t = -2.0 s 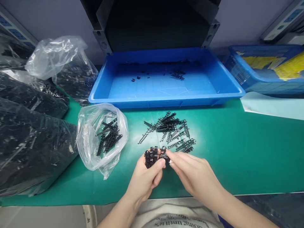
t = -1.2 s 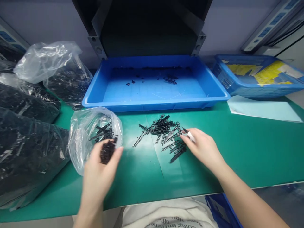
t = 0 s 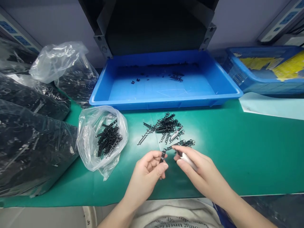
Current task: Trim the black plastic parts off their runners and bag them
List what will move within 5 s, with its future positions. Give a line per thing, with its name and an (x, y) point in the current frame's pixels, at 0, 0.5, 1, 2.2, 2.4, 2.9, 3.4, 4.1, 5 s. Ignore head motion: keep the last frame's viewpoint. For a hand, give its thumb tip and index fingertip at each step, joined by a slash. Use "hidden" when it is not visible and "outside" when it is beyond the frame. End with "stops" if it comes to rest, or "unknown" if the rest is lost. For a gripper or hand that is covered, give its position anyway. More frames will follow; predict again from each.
white-handled trimming knife: (187, 159) (177, 156) (171, 164) (187, 131) (187, 131) (190, 134) (187, 149) (172, 158) (170, 160)
bunch of black plastic strips: (163, 156) (164, 156) (163, 157) (147, 163) (149, 163) (150, 161) (155, 162) (153, 160) (152, 161)
black plastic strip: hidden hidden hidden hidden hidden (182, 137) (173, 156) (164, 152) (163, 154)
left hand: (166, 161)/(165, 158) (164, 161)/(164, 158) (163, 160)/(161, 157) (155, 158)/(152, 164) (159, 157)/(159, 164) (159, 154)/(163, 159) (168, 160)/(171, 155) (166, 157)/(164, 154) (161, 155)/(161, 162)
right hand: (178, 159)/(170, 150) (172, 157)/(165, 156) (174, 166)/(163, 155) (185, 134)/(183, 131) (184, 133)/(183, 132) (186, 137)/(185, 136) (176, 149)/(171, 150) (174, 159)/(164, 151) (173, 161)/(164, 151)

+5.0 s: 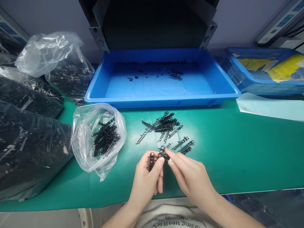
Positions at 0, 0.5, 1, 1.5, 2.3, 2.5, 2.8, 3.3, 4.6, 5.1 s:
white-handled trimming knife: (170, 160) (193, 153) (185, 162) (177, 161) (174, 165) (173, 165) (173, 165) (189, 138) (176, 166) (174, 166)
bunch of black plastic strips: (152, 161) (162, 156) (147, 165) (150, 163) (153, 164) (153, 164) (153, 164) (152, 160) (155, 162) (154, 164)
black plastic strip: hidden (181, 147) (166, 153) (163, 153) (165, 156) (165, 156) (165, 157) hidden hidden hidden
black plastic strip: hidden hidden hidden hidden hidden hidden hidden (180, 144) (167, 156) (166, 158)
left hand: (161, 155)/(160, 162) (158, 159)/(160, 155) (159, 156)/(154, 141) (164, 159)/(163, 154) (166, 160)/(163, 158) (167, 159)/(163, 159) (167, 159)/(163, 162) (163, 158)/(162, 162) (170, 160)/(166, 159) (167, 160)/(164, 163)
right hand: (173, 161)/(163, 150) (185, 150)/(179, 143) (171, 165)/(174, 171) (178, 162)/(169, 155) (176, 166)/(165, 155) (175, 166)/(165, 155) (175, 166)/(165, 154) (187, 139)/(183, 139) (178, 167)/(167, 156) (177, 168)/(167, 156)

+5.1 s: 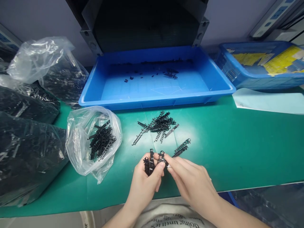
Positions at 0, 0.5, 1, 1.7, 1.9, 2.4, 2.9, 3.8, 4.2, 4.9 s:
white-handled trimming knife: (169, 166) (195, 142) (195, 137) (191, 154) (189, 153) (180, 156) (175, 167) (172, 167) (189, 143) (181, 152)
bunch of black plastic strips: (149, 164) (144, 161) (144, 158) (152, 161) (157, 166) (153, 161) (153, 164) (151, 162) (149, 160) (153, 158)
black plastic strip: hidden (182, 148) (177, 139) (172, 156) (173, 166) (168, 156) (167, 159) (163, 158) hidden hidden
black plastic strip: hidden hidden hidden hidden hidden hidden (178, 149) (178, 149) (176, 151) (166, 153)
left hand: (162, 159)/(160, 163) (157, 158)/(154, 160) (155, 153)/(154, 162) (163, 156)/(165, 154) (170, 165)/(170, 167) (169, 161)/(167, 160) (167, 163)/(166, 172) (165, 161)/(162, 173) (162, 159)/(161, 164) (169, 159)/(165, 159)
right hand: (171, 168)/(162, 156) (191, 141)/(185, 138) (189, 139)/(186, 140) (181, 156)/(183, 160) (177, 156)/(185, 165) (177, 157)/(169, 152) (175, 168)/(165, 157) (174, 168)/(166, 154) (185, 144)/(179, 140) (176, 156)/(168, 147)

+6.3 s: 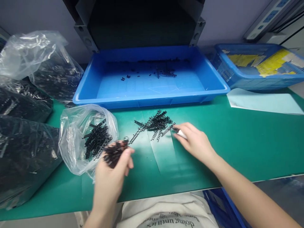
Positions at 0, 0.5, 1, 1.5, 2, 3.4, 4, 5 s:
white-handled trimming knife: (181, 133) (187, 130) (169, 154) (166, 162) (165, 161) (174, 146) (164, 158) (163, 157)
bunch of black plastic strips: (115, 153) (103, 139) hidden hidden hidden hidden hidden hidden
bunch of black plastic strips: hidden (173, 140) (158, 152) (158, 156) (158, 155) (156, 165) (143, 158) (141, 160)
black plastic strip: hidden hidden hidden hidden hidden (161, 157) (157, 152) (156, 151)
left hand: (130, 148)/(129, 151) (120, 141)/(107, 126) (160, 158)/(160, 155) (160, 160)/(161, 156) (160, 158)/(158, 161) (160, 160)/(165, 153) (158, 154)/(157, 152) (156, 152)/(154, 153)
right hand: (175, 135)/(172, 128) (178, 132)/(178, 134) (169, 155)/(159, 146) (168, 162)/(158, 153) (167, 162)/(158, 152) (164, 149)/(173, 157) (167, 158)/(156, 149) (166, 159)/(156, 149)

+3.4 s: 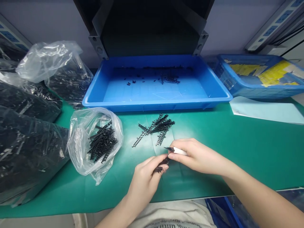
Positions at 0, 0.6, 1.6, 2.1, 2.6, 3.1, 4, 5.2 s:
white-handled trimming knife: (178, 151) (168, 162) (167, 161) (175, 124) (183, 151) (168, 161) (168, 167) (178, 141)
bunch of black plastic strips: (159, 169) (147, 161) (145, 163) (141, 167) (147, 168) (145, 163) (148, 165) (141, 157)
black plastic strip: (165, 161) (161, 155) (160, 155) hidden hidden hidden hidden hidden
black plastic strip: hidden hidden hidden (165, 126) (168, 162) (160, 155) (161, 158) hidden
left hand: (164, 164)/(169, 157) (162, 158)/(161, 156) (160, 156)/(158, 157) (156, 159)/(158, 163) (162, 162)/(164, 157) (160, 159)/(160, 162) (161, 161)/(160, 164) (150, 152)/(147, 163)
right hand: (168, 153)/(177, 161) (170, 162)/(160, 153) (170, 163)/(160, 152) (172, 126)/(170, 122) (174, 154)/(177, 158) (171, 163)/(160, 154) (170, 167)/(160, 156) (174, 143)/(169, 140)

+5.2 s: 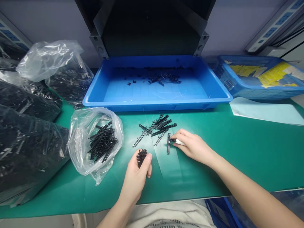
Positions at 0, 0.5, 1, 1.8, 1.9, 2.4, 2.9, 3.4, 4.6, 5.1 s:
white-handled trimming knife: (179, 142) (177, 153) (174, 160) (172, 168) (172, 168) (172, 159) (166, 141) (169, 163) (167, 162) (167, 132)
bunch of black plastic strips: (142, 157) (147, 158) (150, 163) (152, 166) (152, 166) (149, 163) (134, 154) (149, 159) (148, 162) (137, 158)
black plastic strip: (169, 143) (164, 161) (163, 155) (164, 160) (164, 160) (158, 155) hidden hidden hidden hidden
black plastic strip: hidden hidden hidden hidden hidden hidden (159, 143) (162, 164) (160, 156) hidden
left hand: (151, 153)/(148, 163) (159, 154)/(159, 152) (166, 160)/(166, 163) (166, 165)/(166, 170) (165, 165)/(165, 171) (161, 158)/(161, 165) (146, 148)/(146, 155) (165, 160)/(159, 162) (161, 157)/(159, 163) (149, 153)/(148, 162)
right hand: (174, 143)/(170, 141) (171, 157)/(169, 156) (174, 160)/(164, 151) (175, 168)/(164, 157) (175, 168)/(163, 158) (169, 157)/(164, 147) (167, 140)/(162, 140) (169, 156)/(162, 159) (169, 162)/(160, 152) (167, 133)/(164, 132)

